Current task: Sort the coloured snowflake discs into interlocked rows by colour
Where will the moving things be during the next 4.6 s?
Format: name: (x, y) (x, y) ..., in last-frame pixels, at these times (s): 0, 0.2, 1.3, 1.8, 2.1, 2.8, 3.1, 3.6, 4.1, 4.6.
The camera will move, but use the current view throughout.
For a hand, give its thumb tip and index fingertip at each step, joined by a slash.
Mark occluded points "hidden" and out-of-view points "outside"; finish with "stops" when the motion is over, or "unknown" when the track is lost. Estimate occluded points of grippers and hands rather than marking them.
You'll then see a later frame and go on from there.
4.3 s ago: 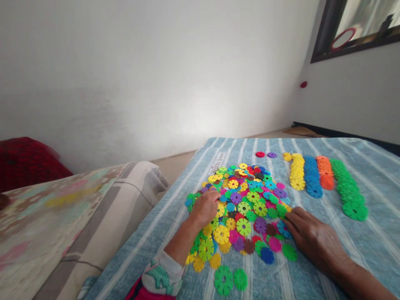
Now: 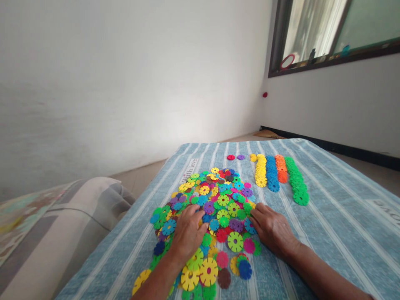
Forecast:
left hand: (203, 224)/(206, 215) (203, 224)/(205, 216) (205, 229)/(204, 219) (207, 230)/(208, 220) (205, 231)/(206, 223) (205, 229)/(203, 224) (204, 229)/(203, 224) (205, 229)/(204, 220) (204, 210)/(203, 213) (208, 207)/(205, 208)
right hand: (250, 217)/(254, 224) (250, 217)/(254, 224) (251, 218)/(255, 225) (251, 218)/(255, 224) (250, 216)/(254, 223) (251, 215)/(255, 222) (252, 213)/(255, 220) (244, 190)/(252, 192) (245, 192)/(250, 193) (251, 192)/(253, 192)

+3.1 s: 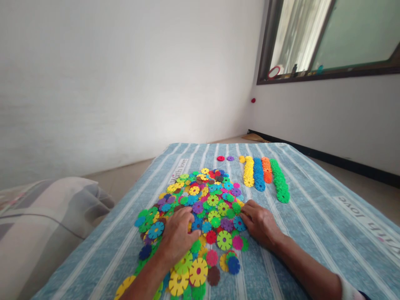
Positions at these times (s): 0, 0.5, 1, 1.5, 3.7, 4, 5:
purple snowflake disc: (236, 193) (236, 193) (237, 191) (239, 192) (230, 160) stops
left hand: (194, 231)/(193, 226) (195, 231)/(194, 222) (194, 211)/(193, 214) (198, 209)/(195, 209) (207, 210)/(210, 217) (207, 212)/(210, 217) (204, 211)/(207, 219)
right hand: (242, 212)/(244, 219) (233, 191)/(240, 193) (234, 193)/(239, 194) (240, 193)/(242, 193) (229, 159)/(231, 160) (229, 157)/(231, 157) (227, 192)/(230, 197)

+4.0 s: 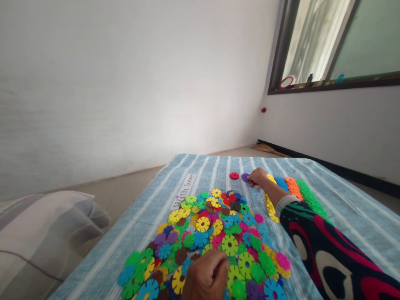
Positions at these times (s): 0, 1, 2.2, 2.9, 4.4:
left hand: (225, 264)/(229, 273) (222, 262)/(226, 277) (223, 264)/(228, 275) (227, 270)/(232, 285) (229, 274)/(230, 295)
right hand: (245, 174)/(247, 173) (251, 229)/(254, 236) (270, 250)/(269, 257) stops

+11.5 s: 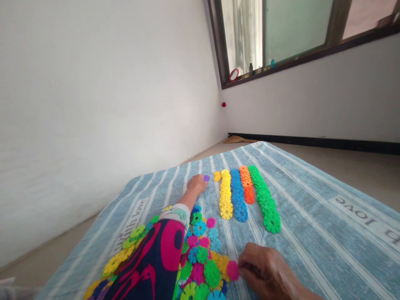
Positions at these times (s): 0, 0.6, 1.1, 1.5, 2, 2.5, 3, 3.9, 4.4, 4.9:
right hand: (245, 271)/(239, 276) (244, 271)/(240, 278) (245, 271)/(241, 278) (245, 272)/(241, 279) (246, 270)/(243, 279) (247, 271)/(245, 281) (247, 278)/(248, 285) (249, 283)/(248, 287) stops

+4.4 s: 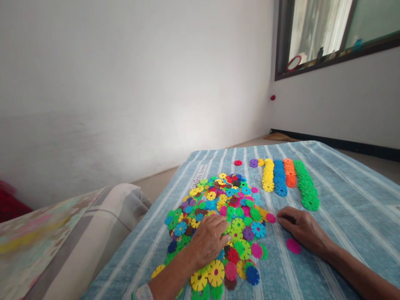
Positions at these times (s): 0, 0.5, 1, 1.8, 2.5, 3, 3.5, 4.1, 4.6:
lime green snowflake disc: hidden hidden hidden hidden (204, 245) (200, 229) (199, 230) (207, 229) hidden
left hand: (228, 239)/(232, 231) (224, 231)/(230, 229) (230, 215)/(227, 199) (197, 221)/(202, 216) (207, 256)/(213, 237) (202, 233)/(209, 223) (196, 228)/(205, 221) (206, 227)/(212, 221) (222, 227)/(228, 222)

